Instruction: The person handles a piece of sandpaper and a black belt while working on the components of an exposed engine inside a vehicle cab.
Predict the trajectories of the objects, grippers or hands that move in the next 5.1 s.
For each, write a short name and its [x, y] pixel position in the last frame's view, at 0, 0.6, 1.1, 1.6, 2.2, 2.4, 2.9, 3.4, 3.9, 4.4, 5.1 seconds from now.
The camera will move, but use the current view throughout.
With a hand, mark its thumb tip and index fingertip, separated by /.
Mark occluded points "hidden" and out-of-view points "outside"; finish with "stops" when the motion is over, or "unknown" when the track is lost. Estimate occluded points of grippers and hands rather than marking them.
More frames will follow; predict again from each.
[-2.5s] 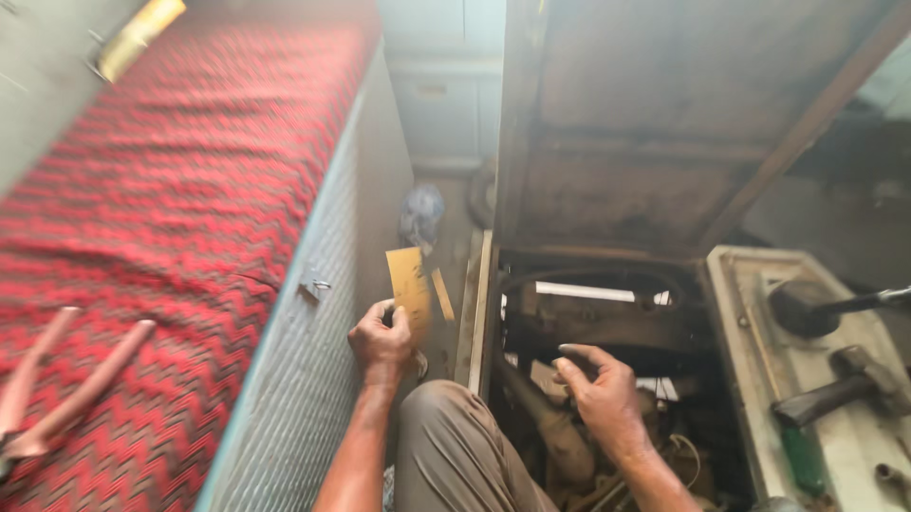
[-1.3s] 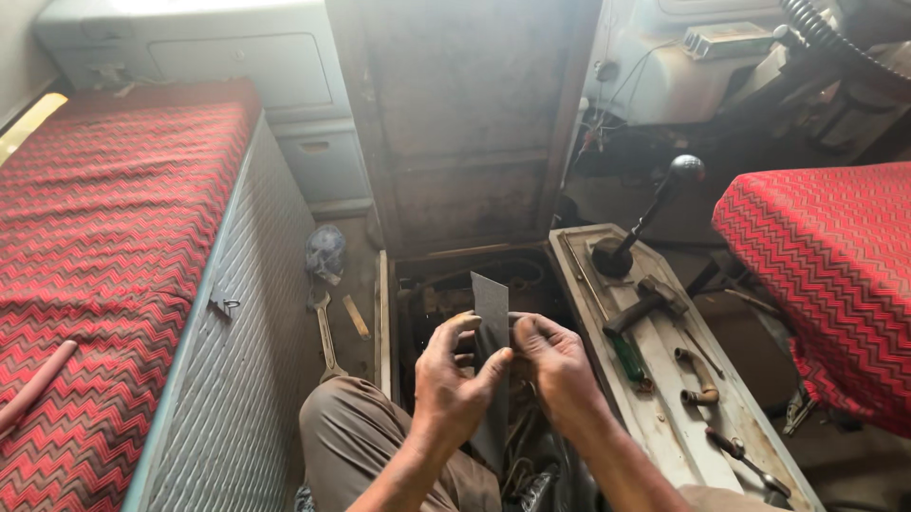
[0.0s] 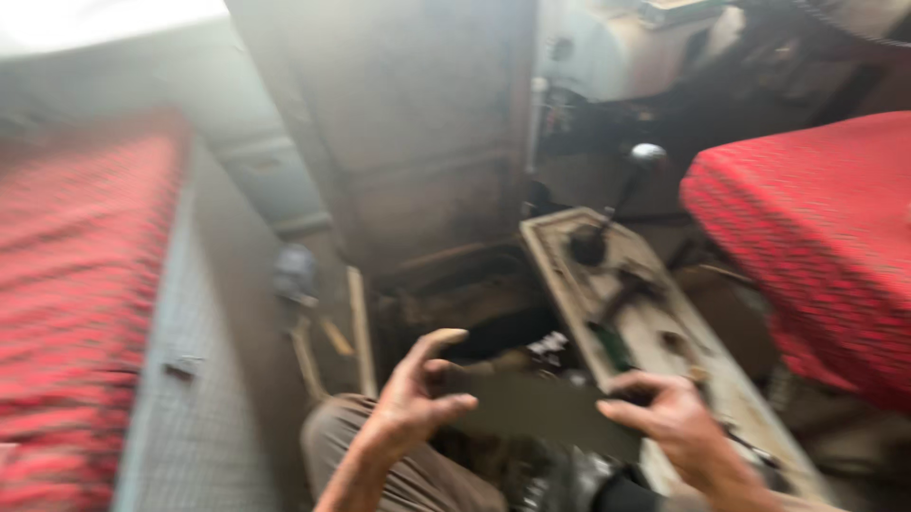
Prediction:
yellow-backed sandpaper strip: [538, 408] [546, 431] [488, 480] [503, 452] [510, 433] [519, 426] [519, 431] [519, 428] [514, 429] stops
left hand: [467, 399]/[460, 341] [524, 432]/[526, 422] [533, 431]/[544, 473] [540, 460]/[524, 455] [531, 441]/[525, 431] [529, 420]/[528, 424] [532, 426]/[527, 427] [531, 422]/[527, 426] [532, 411]/[527, 416] [528, 404]/[526, 411] [526, 404]/[523, 414]
right hand: [599, 412]/[601, 398] [575, 423]/[554, 400] [562, 443]/[552, 446] [577, 419]/[546, 376] [546, 412]/[537, 376] [548, 408]/[537, 373] [546, 415]/[535, 378] [545, 406]/[532, 370] [543, 394]/[532, 358] [525, 389]/[525, 350] [529, 374]/[529, 357]

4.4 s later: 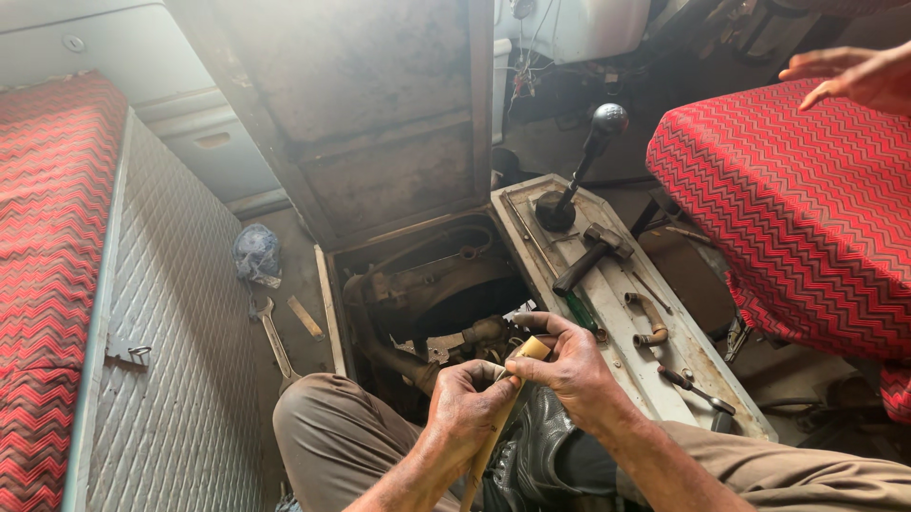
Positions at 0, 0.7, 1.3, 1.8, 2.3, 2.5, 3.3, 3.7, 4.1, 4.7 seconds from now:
yellow-backed sandpaper strip: [501, 405] [501, 401] [501, 402] [503, 408] [511, 402] [512, 400] [514, 399] [517, 385] [520, 380] [530, 375]
left hand: [517, 379]/[515, 386] [514, 380]/[512, 389] [513, 381]/[510, 391] [517, 380]/[515, 383] [510, 384]/[514, 381] [511, 384]/[513, 382] [515, 381]/[516, 385] [516, 385]/[517, 391] [515, 381]/[514, 389] [530, 395]/[523, 382]
right hand: [512, 365]/[511, 325] [516, 350]/[516, 332] [514, 354]/[512, 357] [511, 358]/[512, 357] [515, 355]/[516, 352] [514, 360]/[516, 357] [521, 345]/[522, 343] [525, 334]/[526, 331] [527, 326]/[526, 322] [533, 331]/[533, 325]

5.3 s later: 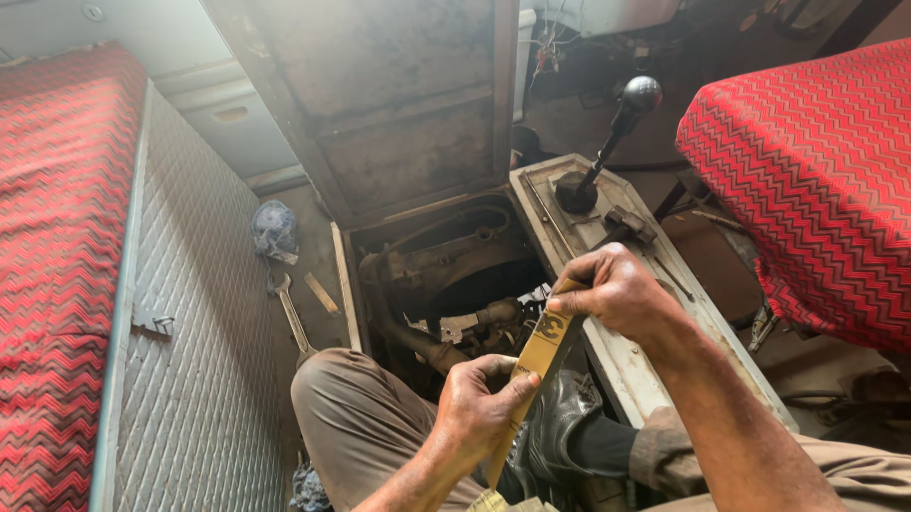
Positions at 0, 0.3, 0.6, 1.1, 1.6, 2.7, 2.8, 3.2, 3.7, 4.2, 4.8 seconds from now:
yellow-backed sandpaper strip: [534, 366] [531, 363] [530, 364] [529, 360] [528, 361] [565, 348] [562, 341] [556, 350] [550, 352] [539, 348] [496, 355]
left hand: [534, 379]/[532, 376] [527, 378]/[529, 373] [526, 379]/[525, 375] [518, 383]/[523, 372] [519, 387]/[519, 378] [476, 393]/[483, 380] [471, 374]/[470, 343] [542, 382]/[542, 385] [527, 391]/[529, 389] [513, 393]/[515, 387] [461, 403]/[462, 393]
right hand: [552, 309]/[552, 305] [550, 307]/[549, 301] [547, 308]/[547, 302] [552, 300]/[550, 296] [549, 302]/[546, 296] [603, 258]/[600, 251] [603, 266]/[600, 261] [583, 279]/[580, 274] [578, 275]/[575, 268] [564, 278]/[561, 271] [527, 282]/[524, 275]

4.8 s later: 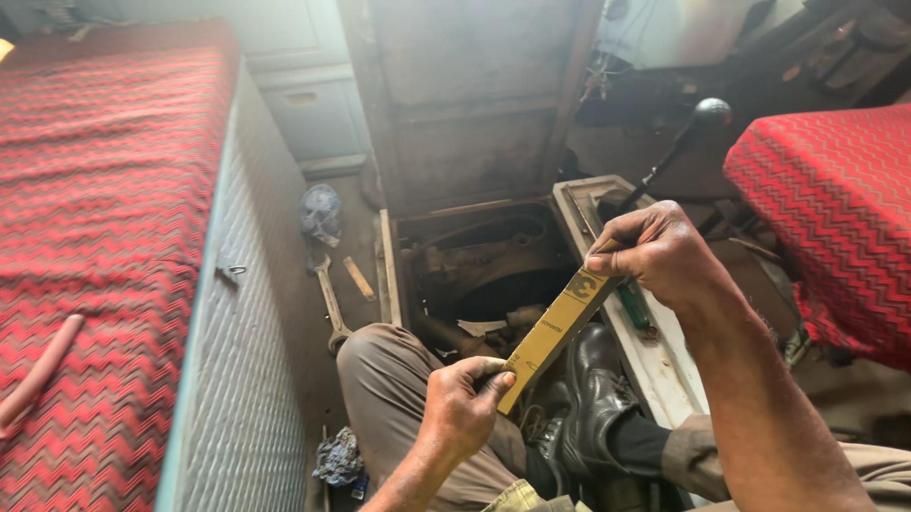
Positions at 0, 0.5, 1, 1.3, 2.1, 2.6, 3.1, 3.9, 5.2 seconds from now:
yellow-backed sandpaper strip: [551, 330] [507, 322] [496, 330] [498, 310] [494, 308] [475, 280] [495, 260] [497, 297] [510, 263]
dark sandpaper strip: hidden hidden hidden hidden [629, 285] hidden hidden [673, 273] [673, 273]
left hand: [511, 374]/[510, 365] [473, 373]/[475, 369] [455, 389]/[459, 364] [508, 376]/[466, 317] [500, 325]/[520, 332] [481, 313]/[485, 307] [480, 272]/[482, 263] [499, 328]/[500, 333] [496, 278]/[496, 270]
right hand: [591, 264]/[588, 257] [539, 246]/[539, 243] [521, 258]/[523, 254] [512, 262]/[513, 260] [644, 268]/[652, 258] [754, 276]/[772, 280] [522, 266]/[515, 251] [503, 277]/[504, 275] [525, 260]/[527, 255]

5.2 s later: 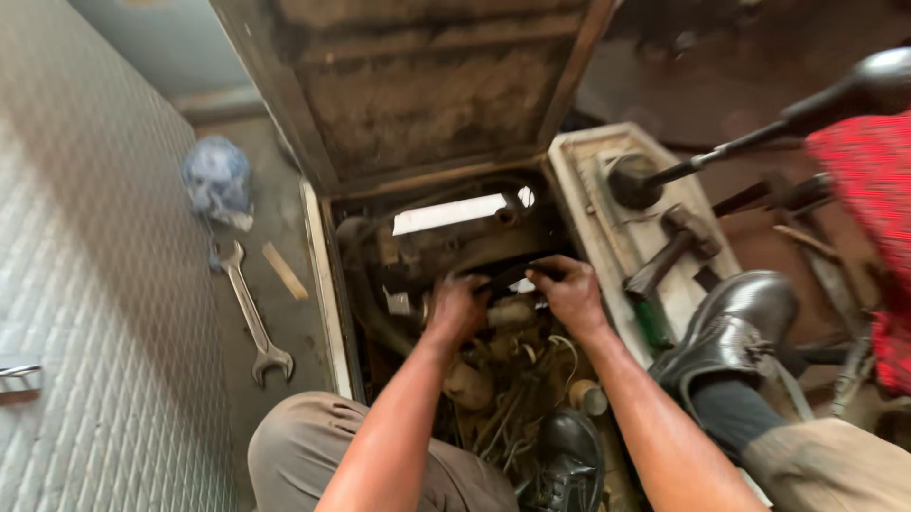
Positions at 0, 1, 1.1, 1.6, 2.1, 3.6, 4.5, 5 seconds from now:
yellow-backed sandpaper strip: [507, 276] [498, 322] [499, 323] [497, 329] [505, 340] [490, 319] [477, 333] [476, 338]
left hand: [487, 294]/[485, 280] [489, 306]/[489, 302] [490, 308]/[489, 304] [490, 329]/[486, 328] [489, 342]/[492, 343] [509, 346]/[505, 350] [520, 347]/[516, 347] [528, 353]/[525, 351]
right hand: [530, 277]/[533, 269] [519, 344]/[514, 333] [520, 347]/[515, 334] [513, 347]/[513, 333] [513, 350]/[512, 338] [496, 306]/[502, 305] stops

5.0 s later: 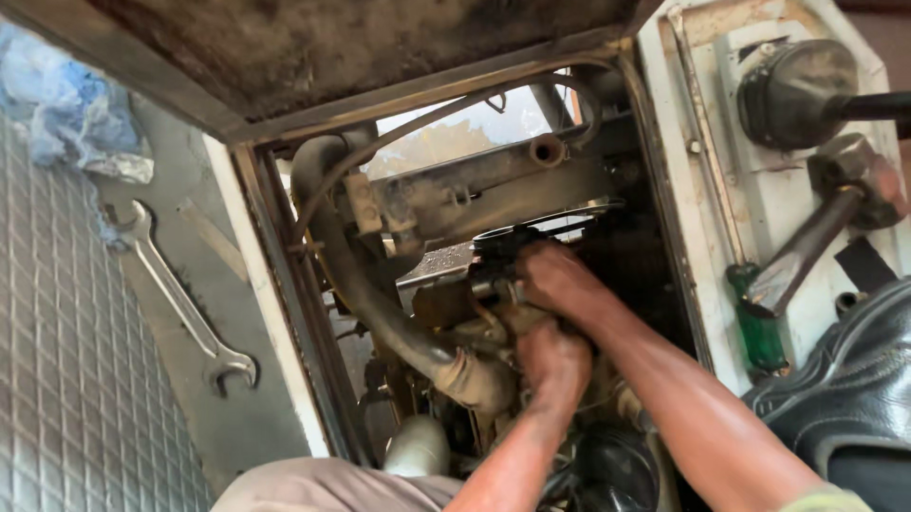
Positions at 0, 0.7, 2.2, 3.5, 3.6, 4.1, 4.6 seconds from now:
yellow-backed sandpaper strip: [490, 313] [488, 300] [512, 292] [521, 302] [523, 306] [510, 290] [530, 277]
left hand: [557, 334]/[552, 329] [535, 319]/[533, 331] [520, 317]/[517, 323] [515, 329]/[511, 330] [512, 328]/[506, 329] [518, 332]/[516, 332] [496, 294]/[470, 283]
right hand: [522, 282]/[521, 274] [525, 288]/[521, 275] [535, 299]/[527, 294] [546, 343]/[537, 327] [546, 342]/[533, 324] [539, 313]/[537, 306] [575, 280]/[574, 269]

